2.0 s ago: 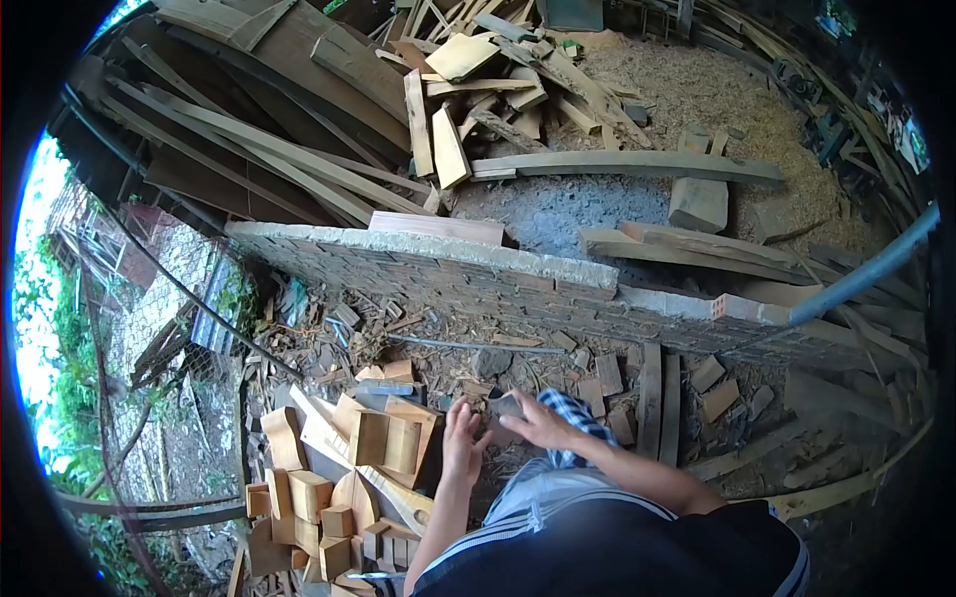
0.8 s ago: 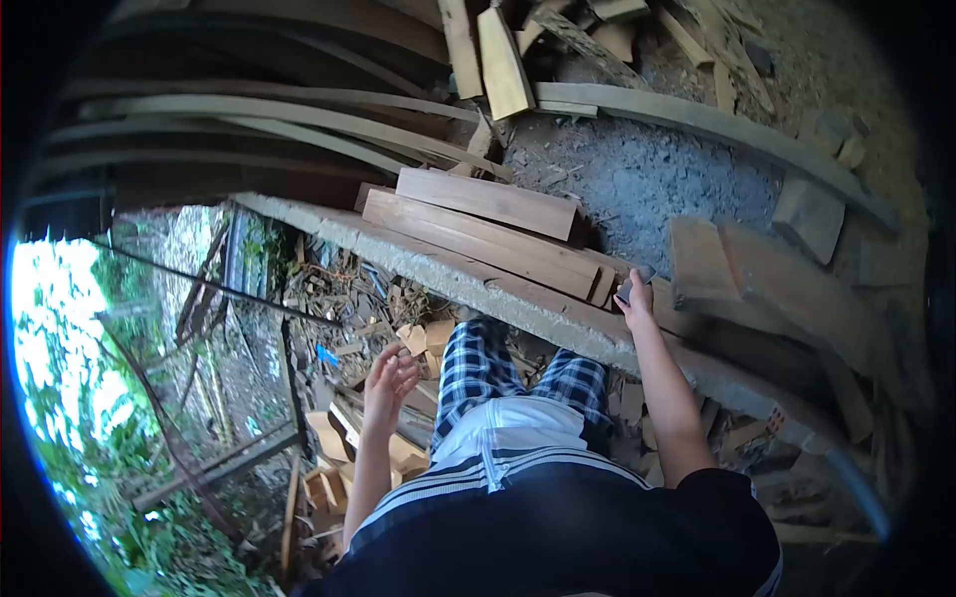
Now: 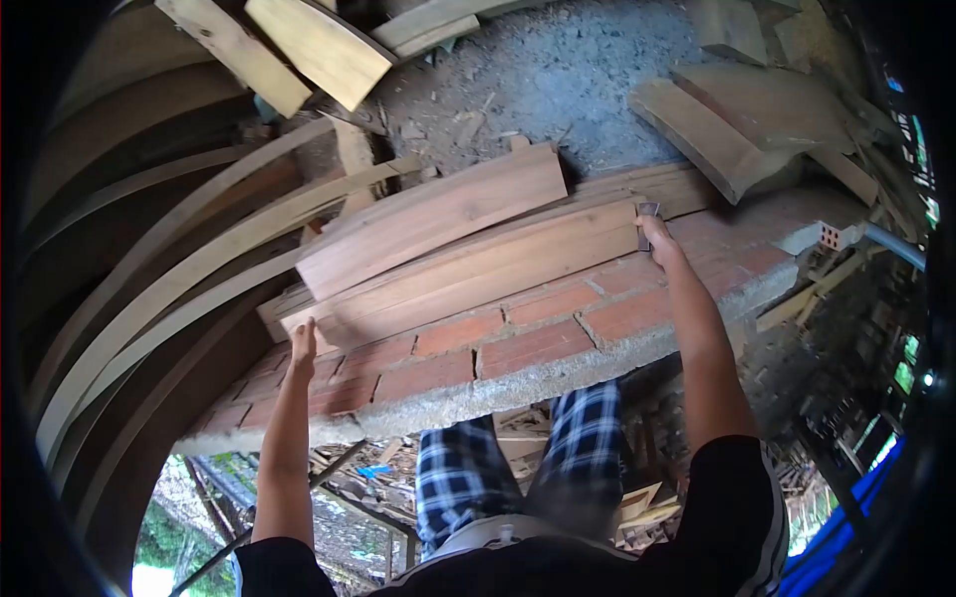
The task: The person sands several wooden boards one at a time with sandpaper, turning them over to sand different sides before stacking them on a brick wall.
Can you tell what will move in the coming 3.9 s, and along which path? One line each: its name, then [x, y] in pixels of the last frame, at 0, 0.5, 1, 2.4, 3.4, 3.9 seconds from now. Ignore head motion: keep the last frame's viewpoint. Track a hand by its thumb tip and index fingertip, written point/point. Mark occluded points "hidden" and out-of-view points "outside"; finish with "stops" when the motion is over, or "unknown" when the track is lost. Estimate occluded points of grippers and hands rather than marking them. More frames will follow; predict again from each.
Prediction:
dark sandpaper piece: [647, 224] [638, 206] [792, 278] [724, 344] [774, 299] [736, 321]
pale notched wooden board: [471, 276] [482, 267] [670, 375] [633, 409] [698, 395] [684, 403]
left hand: [315, 316]/[319, 325] [293, 311]/[310, 319] [278, 388]/[275, 369] [383, 414]/[375, 391] [469, 449]/[446, 397] [469, 449]/[447, 397]
right hand: [635, 221]/[636, 223] [626, 213]/[645, 197] [783, 291]/[802, 270] [705, 357]/[717, 339] [757, 312]/[769, 293] [727, 340]/[735, 318]

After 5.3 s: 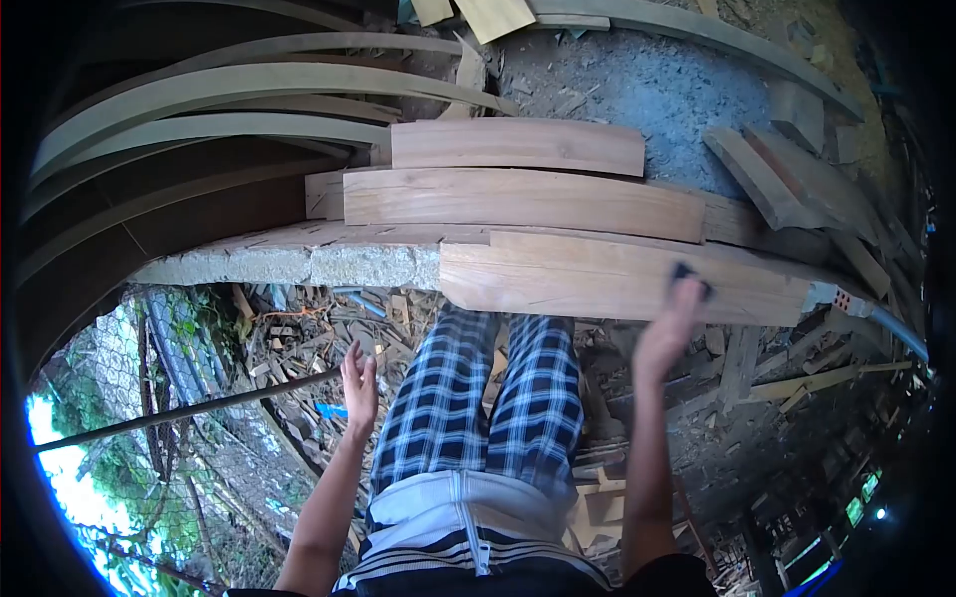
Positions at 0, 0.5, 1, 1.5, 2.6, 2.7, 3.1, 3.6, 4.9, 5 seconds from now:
dark sandpaper piece: [689, 281] [651, 270] [576, 276] [730, 300] [797, 260] [765, 224] [698, 219] [694, 236] [791, 328] [790, 331]
pale notched wooden board: [627, 279] [653, 289] [696, 292] [692, 292] [630, 278] [630, 278] [630, 278] [630, 278] hidden hidden
tan wooden board with cracked grain: [523, 201] [523, 201] [523, 201] [523, 201] [523, 201] [523, 201] [529, 216] [535, 230] [617, 288] [616, 285]
left hand: [370, 359]/[356, 340] [365, 338]/[355, 318] [499, 322]/[498, 225] [483, 323]/[486, 221] [384, 214]/[366, 200] [376, 191]/[363, 184] [345, 171]/[324, 181] [352, 174]/[337, 194] [333, 228]/[345, 232] [334, 236]/[341, 241]
right hand: [672, 305]/[682, 280] [642, 298]/[650, 279] [570, 306]/[575, 273] [722, 324]/[734, 300] [808, 252]/[800, 253] [776, 213]/[770, 207] [701, 206]/[693, 209] [693, 223]/[703, 219] [809, 309]/[811, 300] [811, 307]/[814, 301]

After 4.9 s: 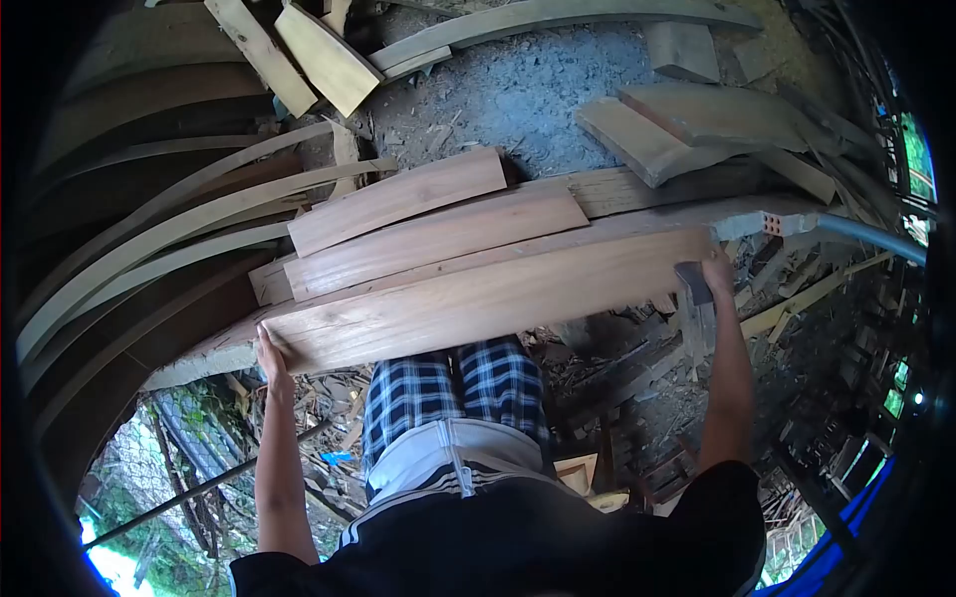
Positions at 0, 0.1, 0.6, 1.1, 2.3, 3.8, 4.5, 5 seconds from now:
dark sandpaper piece: [692, 281] [690, 284] [657, 259] [555, 276] [694, 246] [617, 256] [425, 285] [506, 322]
tan wooden board with cracked grain: [493, 300] [495, 298] [494, 287] [488, 287] [530, 283] [463, 291] [451, 288] [450, 285]
left hand: [258, 327]/[270, 324] [263, 329]/[272, 329] [268, 325]/[281, 325] [364, 348]/[314, 306] [385, 365]/[359, 291] [309, 339]/[262, 319] [281, 355]/[285, 336] [273, 351]/[292, 342]
right hand: [704, 255]/[710, 244] [706, 254]/[712, 244] [628, 275]/[645, 263] [548, 294]/[550, 274] [688, 258]/[686, 242] [597, 274]/[606, 255] [421, 308]/[413, 285] [488, 331]/[490, 315]

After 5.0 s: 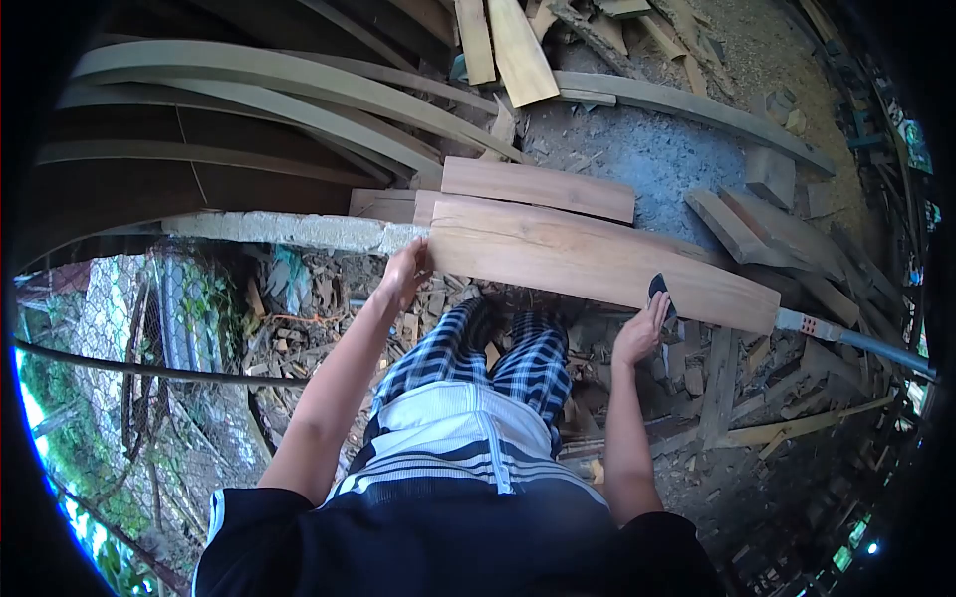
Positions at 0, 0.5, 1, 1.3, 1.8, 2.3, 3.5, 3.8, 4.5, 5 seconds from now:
dark sandpaper piece: [662, 297] [650, 296] [589, 259] [519, 249] [526, 252] [615, 278] [691, 287] [773, 303] [688, 262] [611, 279]
tan wooden board with cracked grain: [605, 263] [604, 267] [594, 264] [577, 262] [596, 270] [618, 278] [658, 286] [650, 290] [625, 275] [582, 266]
left hand: [416, 238]/[436, 243] [412, 231]/[430, 243] [377, 244]/[401, 245] [349, 315]/[367, 314] [358, 323]/[371, 327] [400, 250]/[392, 233] [539, 290]/[545, 217] unknown
right hand: [642, 302]/[650, 288] [640, 307]/[647, 291] [586, 276]/[583, 253] [514, 270]/[509, 244] [518, 271]/[523, 248] [599, 294]/[608, 275] [693, 304]/[697, 288] [761, 311]/[767, 304] [682, 286]/[688, 267] [621, 289]/[602, 279]

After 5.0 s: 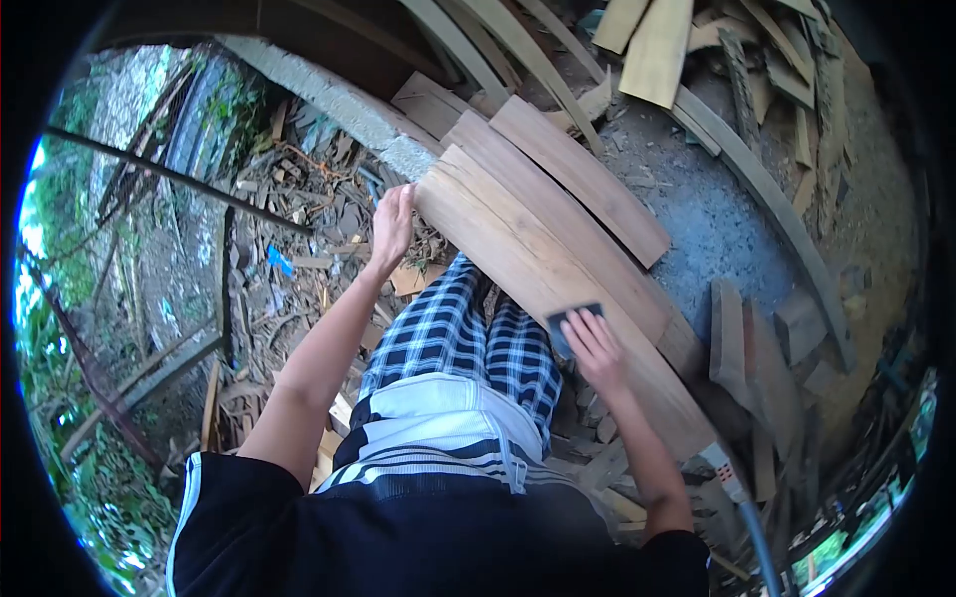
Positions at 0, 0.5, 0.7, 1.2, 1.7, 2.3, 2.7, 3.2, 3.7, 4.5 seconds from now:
dark sandpaper piece: [574, 325] [542, 287] [450, 203] [681, 311] [661, 334] [659, 340] [694, 338] [726, 467] [678, 459] [689, 439]
tan wooden board with cracked grain: [560, 291] [535, 269] [522, 253] [549, 277] [549, 277] [549, 277] [549, 277] [549, 277] hidden hidden
thick pinkish wooden board: [556, 221] [556, 221] [556, 221] [556, 221] [556, 221] [532, 226] [577, 198] [635, 252] [580, 324] [590, 332]
left hand: [405, 187]/[412, 188] [354, 232]/[366, 229] [359, 251]/[373, 247] [390, 120]/[392, 106] [476, 103]/[465, 108] [475, 96]/[460, 120] [446, 36]/[459, 61] outside [448, 109]/[428, 113] [462, 148]/[437, 140]
right hand: [577, 340]/[565, 320] [543, 297]/[527, 277] [464, 228]/[447, 206] [661, 304]/[664, 295] [671, 314]/[666, 323] [666, 329]/[663, 332] [709, 323]/[711, 316] [756, 452]/[763, 444] [703, 445]/[699, 448] [679, 430]/[693, 434]

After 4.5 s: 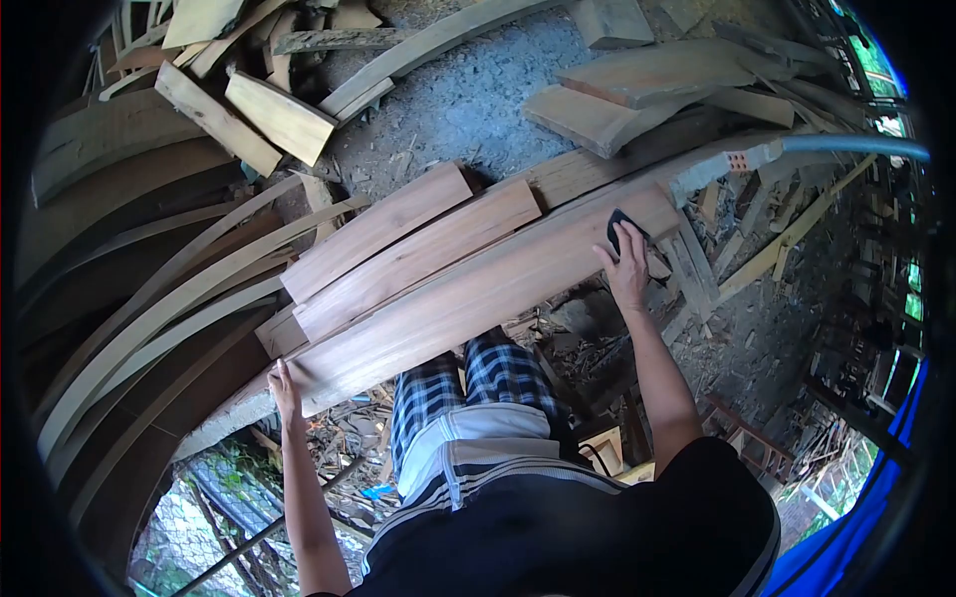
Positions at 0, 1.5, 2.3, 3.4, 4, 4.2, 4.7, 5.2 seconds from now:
dark sandpaper piece: [623, 231] [557, 287] [625, 209] [393, 339] [478, 315] [420, 329] [533, 284] [524, 265]
thick pinkish wooden board: [478, 296] [500, 280] [438, 315] [418, 326] [438, 320] [444, 310] [442, 319] [430, 317]
left hand: [279, 360]/[279, 366] [339, 352]/[300, 343] [300, 381]/[269, 380] [298, 396]/[293, 378] [297, 397]/[293, 379] [295, 396]/[291, 378] [266, 394]/[260, 380] [261, 402]/[253, 389]
right hand: [606, 242]/[620, 224] [579, 288]/[567, 269] [609, 230]/[609, 212] [401, 355]/[384, 343] [470, 333]/[466, 318] [419, 348]/[409, 332] [503, 302]/[505, 282] [511, 289]/[513, 265]

